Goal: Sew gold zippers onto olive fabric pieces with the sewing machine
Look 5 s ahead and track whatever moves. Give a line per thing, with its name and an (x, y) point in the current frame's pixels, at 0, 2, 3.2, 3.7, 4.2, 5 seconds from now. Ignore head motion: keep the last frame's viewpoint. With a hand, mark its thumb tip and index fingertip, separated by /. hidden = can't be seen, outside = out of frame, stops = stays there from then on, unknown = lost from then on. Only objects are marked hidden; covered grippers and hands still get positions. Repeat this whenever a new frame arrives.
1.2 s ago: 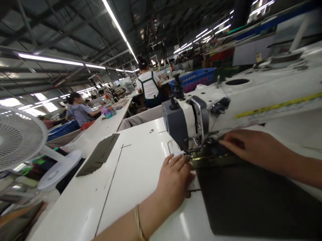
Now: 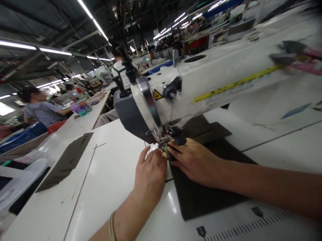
olive fabric panel with gold zipper: (206, 171) (185, 204) (202, 190) (206, 190) (207, 184) (203, 182)
left hand: (164, 159)/(168, 157) (161, 191)/(169, 189) (161, 156)/(166, 156) (167, 199)/(170, 197) (169, 180)/(170, 177) (165, 175)/(172, 162)
right hand: (173, 160)/(168, 152) (201, 192)/(187, 186) (148, 204)/(151, 186) (212, 147)/(199, 153) (199, 128)/(191, 129) (177, 162)/(166, 155)

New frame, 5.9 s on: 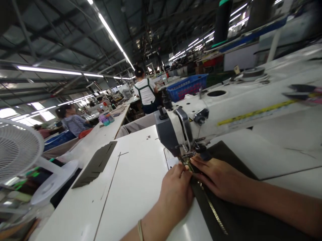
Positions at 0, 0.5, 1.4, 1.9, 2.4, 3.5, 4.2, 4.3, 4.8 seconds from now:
olive fabric panel with gold zipper: (229, 194) (225, 189) (219, 176) (216, 173) (223, 176) (218, 166) (213, 156) stops
left hand: (187, 185)/(196, 175) (195, 186)/(198, 182) (183, 175)/(188, 174) (183, 174)/(187, 174) (195, 195)/(199, 187) (192, 190)/(196, 187) (187, 173)/(190, 172) (187, 173)/(189, 172) (188, 172)/(187, 174)
right hand: (198, 173)/(188, 164) (202, 179)/(191, 167) (190, 164)/(186, 162) (193, 154)/(193, 161) (219, 204)/(196, 192) (210, 191)/(195, 181) (199, 173)/(189, 167) (197, 171)/(188, 166) (195, 167)/(190, 169)

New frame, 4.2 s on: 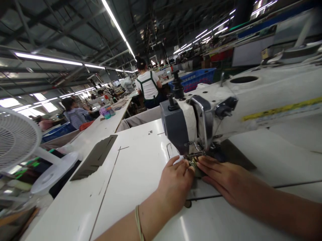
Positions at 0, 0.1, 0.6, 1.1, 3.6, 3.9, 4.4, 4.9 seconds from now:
olive fabric panel with gold zipper: (224, 156) (222, 154) (220, 155) (219, 154) (247, 196) (247, 188) (244, 189) (240, 182)
left hand: (192, 173)/(195, 172) (192, 173)/(195, 171) (193, 172)/(192, 173) (192, 170)/(190, 172) (201, 186)/(204, 178) (191, 173)/(195, 175) (193, 172)/(196, 174) (192, 167)/(195, 171)
right hand: (207, 174)/(195, 166) (205, 172)/(194, 165) (202, 167)/(195, 168) (201, 164)/(194, 166) (234, 158)/(230, 157) (211, 172)/(198, 167) (209, 169)/(194, 167) (209, 166)/(197, 168)

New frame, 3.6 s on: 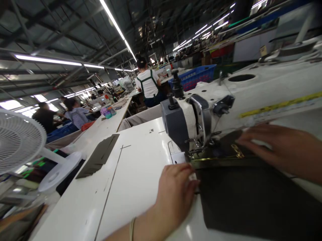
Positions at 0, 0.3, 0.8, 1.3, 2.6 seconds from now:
olive fabric panel with gold zipper: (244, 187) (244, 180) (241, 181) (237, 175) (239, 176)
left hand: (201, 180)/(203, 172) (191, 168)/(195, 170) (193, 167)/(196, 169) (192, 163)/(195, 166) (187, 162)/(192, 164)
right hand: (232, 152)/(228, 152) (210, 167)/(198, 162) (208, 164)/(194, 162) (208, 161)/(197, 163) (201, 161)/(195, 155)

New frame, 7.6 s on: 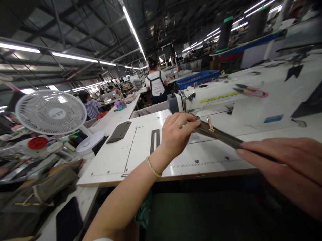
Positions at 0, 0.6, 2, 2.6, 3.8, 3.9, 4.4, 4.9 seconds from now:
olive fabric panel with gold zipper: (221, 138) (219, 148) (215, 149) (213, 150) (214, 152) (215, 153) (211, 153) (211, 148)
slotted olive rectangular strip: (155, 144) (155, 144) (155, 144) (157, 149) (164, 157) (170, 154) (190, 159) (191, 156)
left hand: (194, 125)/(199, 124) (206, 161)/(192, 138) (202, 160)/(193, 139) (164, 174)/(158, 152) (159, 144)/(165, 141) (166, 143)/(171, 137) (182, 143)/(185, 140) (185, 141)/(188, 140)
right hand: (253, 167)/(233, 155) (210, 128)/(216, 133) (197, 143)/(191, 134) (193, 145)/(189, 137) (193, 145)/(188, 139) (193, 145)/(188, 139) (194, 143)/(187, 135) (197, 145)/(185, 136)

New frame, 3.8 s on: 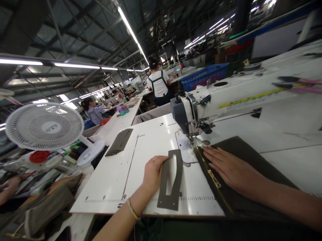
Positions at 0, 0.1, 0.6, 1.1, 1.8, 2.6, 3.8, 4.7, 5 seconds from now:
olive fabric panel with gold zipper: (244, 177) (245, 178) (239, 180) (238, 173) (239, 169) (237, 173) (224, 153) stops
slotted olive rectangular strip: (171, 178) (178, 175) (207, 183) (208, 179) (200, 169) (208, 174) (204, 160) stops
left hand: (164, 162)/(171, 158) (172, 162)/(179, 155) (194, 162)/(198, 157) (198, 160)/(201, 157) (188, 160)/(197, 152) (197, 161)/(201, 156) (196, 150)/(198, 148) stops
right hand: (210, 164)/(201, 153) (210, 165)/(201, 154) (212, 162)/(200, 149) (216, 164)/(198, 151) (205, 160)/(200, 146) (211, 167)/(199, 152) (211, 157)/(194, 145) (211, 156)/(194, 143) (212, 155)/(194, 141)

